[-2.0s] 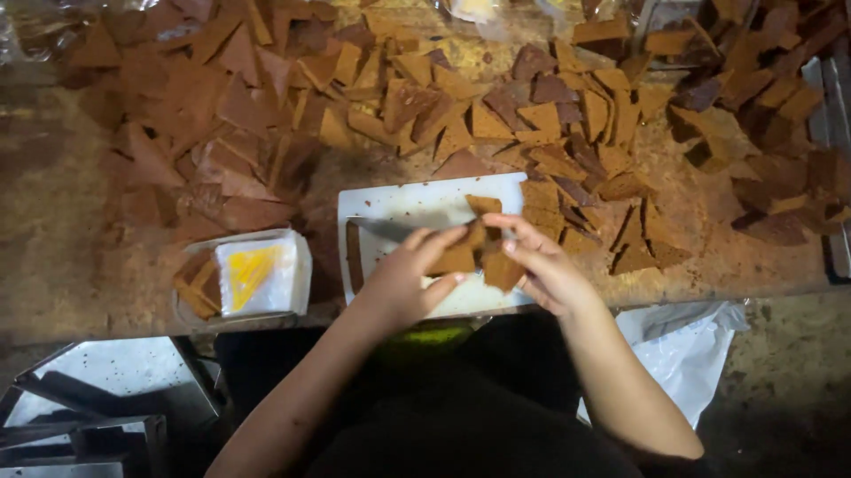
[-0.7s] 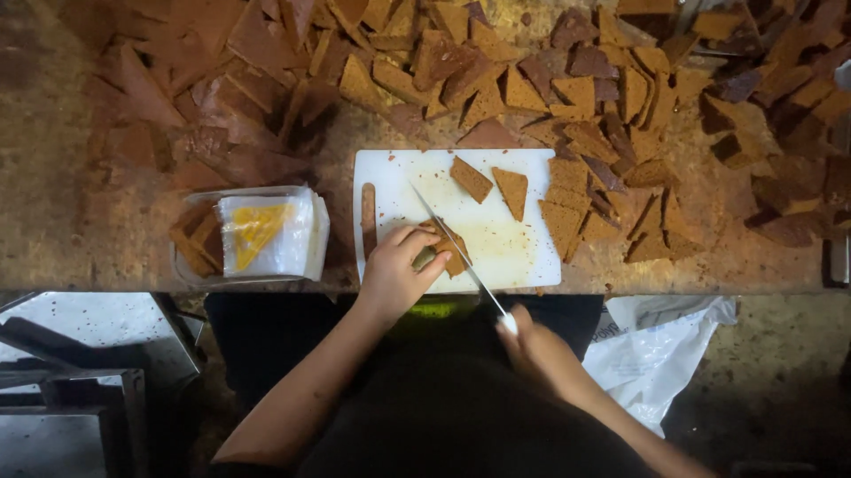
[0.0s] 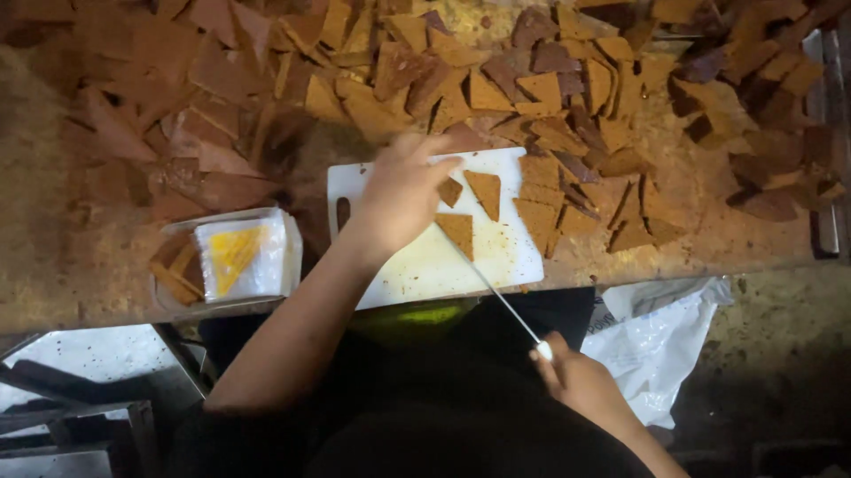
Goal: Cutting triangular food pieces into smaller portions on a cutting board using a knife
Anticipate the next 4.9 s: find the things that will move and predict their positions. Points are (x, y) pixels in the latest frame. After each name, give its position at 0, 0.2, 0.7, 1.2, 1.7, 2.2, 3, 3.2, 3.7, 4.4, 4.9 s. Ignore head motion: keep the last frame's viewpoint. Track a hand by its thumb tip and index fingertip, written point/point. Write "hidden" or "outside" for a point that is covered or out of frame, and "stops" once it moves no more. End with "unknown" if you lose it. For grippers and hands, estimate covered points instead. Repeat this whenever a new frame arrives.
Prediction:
white-handled kitchen knife: (495, 292) (538, 280) (480, 233) (436, 197) (460, 261) (458, 255) (580, 161) (580, 161) (580, 161) (428, 212) (414, 234)
small brown cake wedge: (449, 191) (461, 164) (424, 220) (433, 228) (437, 231) (439, 234) hidden hidden hidden hidden hidden
thick brown cake wedge: hidden hidden hidden hidden hidden hidden hidden hidden (532, 234) (422, 244) (420, 248)
left hand: (419, 189)/(452, 162) (447, 180)/(460, 170) (438, 231)/(423, 213) (449, 240)/(437, 227) (445, 239)/(437, 230) (446, 240)/(434, 231) (427, 213)/(407, 176) (434, 226)/(427, 196) (515, 272)/(528, 208) (427, 255)/(412, 237) (426, 255)/(414, 237)
right hand: (535, 358)/(547, 355) (559, 351)/(573, 357) (503, 302)/(511, 295) (465, 266)/(476, 263) (501, 339)/(518, 338) (494, 325)/(510, 324) (584, 187)/(598, 181) (692, 102)/(726, 74) (524, 240)/(527, 208) (472, 284)/(471, 265) (463, 303)/(469, 290)

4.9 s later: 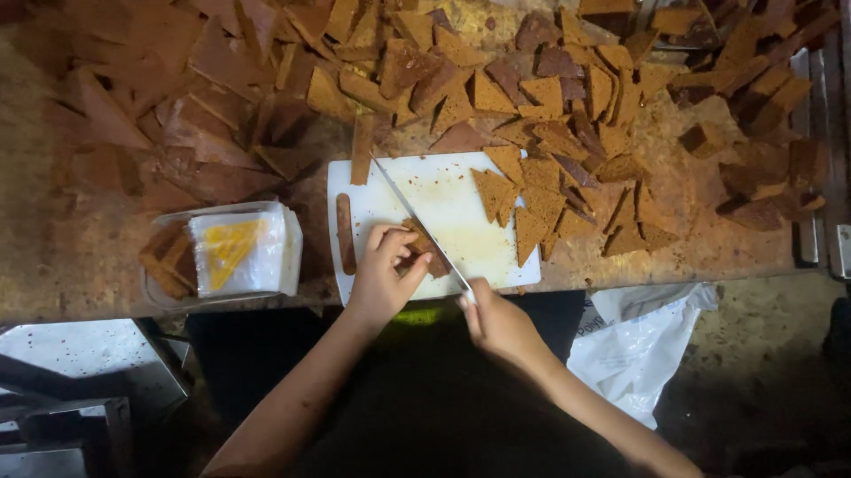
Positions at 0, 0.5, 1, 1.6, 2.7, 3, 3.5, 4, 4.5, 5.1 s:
white-handled kitchen knife: (425, 235) (441, 255) (519, 226) (483, 267) (487, 195) (475, 198) (435, 219) (439, 243) (436, 240) (521, 232)
thick brown cake wedge: (423, 248) (425, 244) (404, 216) hidden hidden hidden hidden hidden hidden hidden
thick brown cake wedge: hidden hidden hidden hidden (537, 240) (438, 239) (428, 247) (427, 248) (429, 247) (436, 229)
left hand: (428, 256)/(416, 237) (426, 257)/(418, 239) (397, 225)/(385, 190) (427, 334)/(411, 329) (504, 298)/(507, 257) (456, 257)/(433, 226) (437, 258)/(418, 243) (435, 257)/(420, 245) (437, 254)/(420, 243) (429, 231)/(427, 207)
right hand: (464, 304)/(468, 292) (477, 328)/(480, 323) (527, 302)/(528, 295) (514, 330)/(513, 322) (538, 263)/(540, 223) (499, 254)/(502, 226) (470, 285)/(475, 280) (471, 314)/(483, 311) (464, 302)/(477, 300) (530, 303)/(543, 300)

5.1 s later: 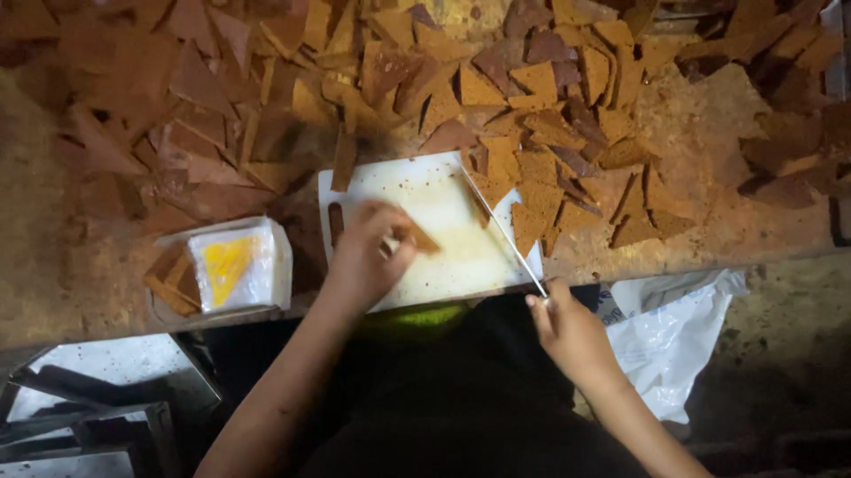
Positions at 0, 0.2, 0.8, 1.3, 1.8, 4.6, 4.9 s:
white-handled kitchen knife: (505, 235) (462, 234) (467, 216) (467, 216) (416, 228) (476, 203) (476, 203)
left hand: (410, 240)/(405, 217) (405, 185)/(361, 117) (381, 218)/(369, 180) (460, 289)/(458, 254) (431, 275)/(424, 242) (400, 256)/(387, 197) (409, 263)/(411, 223)
right hand: (527, 304)/(543, 299) (505, 295)/(511, 271) (768, 152)/(797, 141) (479, 274)/(482, 256) (480, 284)/(477, 264) unknown

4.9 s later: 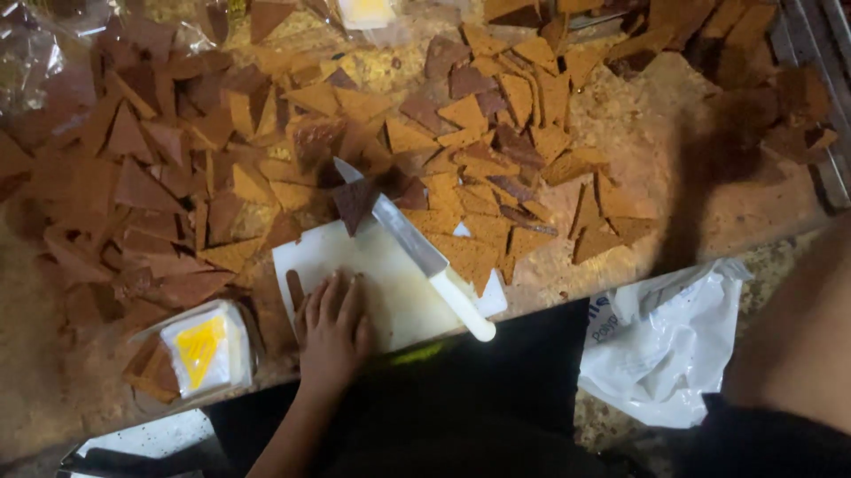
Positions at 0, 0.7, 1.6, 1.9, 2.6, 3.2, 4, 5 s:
white-handled kitchen knife: (418, 250) (418, 250) (406, 241) (379, 266) (435, 315) (434, 264) (347, 286) (404, 321)
thick brown cake wedge: hidden (675, 132) (382, 294) (378, 295) (376, 298) (355, 311) (365, 311) (361, 322)
left hand: (364, 318)/(358, 280) (366, 319)/(361, 282) (390, 317)/(373, 285) (394, 319)/(374, 292) (391, 322)/(375, 298) (357, 329)/(352, 300) (382, 325)/(365, 310) (351, 334)/(358, 298)

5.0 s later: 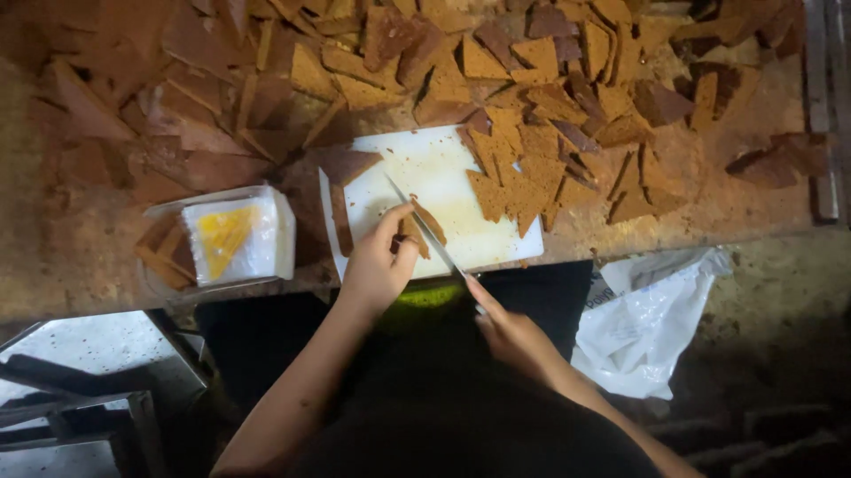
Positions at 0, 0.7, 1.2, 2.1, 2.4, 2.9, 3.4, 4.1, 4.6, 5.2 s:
white-handled kitchen knife: (439, 248) (555, 245) (537, 127) (529, 118) (594, 114) (428, 159) (428, 159) (428, 159) (428, 159) (437, 145)
thick brown cake wedge: (415, 232) (443, 221) (504, 251) hidden hidden hidden hidden hidden hidden hidden
thick brown cake wedge: hidden hidden hidden hidden hidden hidden hidden (455, 194) (410, 236) (400, 230)
dark-crusted cake wedge: hidden hidden hidden hidden hidden hidden hidden (496, 190) (483, 200) (387, 214)
left hand: (407, 241)/(412, 209) (441, 218)/(435, 189) (484, 272)/(480, 238) (404, 93)/(374, 58) (490, 151)/(500, 99) (471, 227)/(450, 171) (468, 221)/(459, 173) (477, 217)/(456, 176) (413, 263)/(401, 215) (407, 263)/(379, 208)
right hand: (481, 323)/(472, 282) (577, 330)/(584, 290) (525, 269)/(523, 247) (537, 196)/(563, 164) (572, 204)/(604, 173) (500, 220)/(514, 182) (720, 61)/(780, 42) (497, 213)/(512, 167) (498, 220)/(488, 183) (422, 233)/(423, 207)

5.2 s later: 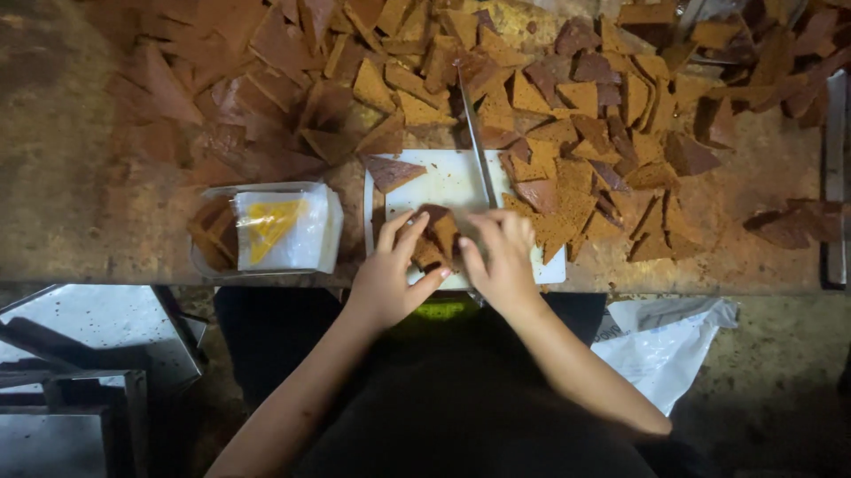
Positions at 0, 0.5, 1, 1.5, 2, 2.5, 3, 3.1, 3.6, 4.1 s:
white-handled kitchen knife: (481, 166) (488, 192) (463, 229) (476, 240) (522, 239) (511, 237) (499, 228) (507, 262) (513, 246) (691, 201)
thick brown cake wedge: (441, 239) (458, 247) (459, 248) (453, 249) (456, 253) (495, 252) (496, 243) (497, 246) (484, 234) (482, 224)
dark-crusted cake wedge: (428, 223) (451, 224) (452, 224) (449, 231) (454, 211) (451, 198) (451, 198) (451, 198) (451, 198) hidden
left hand: (446, 270)/(425, 216) (461, 249)/(448, 234) (463, 244)/(451, 237) (458, 270)/(449, 224) (460, 273)/(442, 206) (498, 262)/(488, 233) (505, 261)/(493, 236) (504, 262)/(492, 236) (490, 250)/(474, 221) (475, 243)/(474, 194)
right hand: (461, 246)/(465, 220) (504, 284)/(512, 236) (498, 315)/(494, 269) (511, 318)/(506, 272) (537, 318)/(548, 273) (531, 323)/(542, 280) (527, 322)/(531, 276) (536, 361)/(538, 310) (543, 331)/(545, 287) (656, 291)/(694, 256)

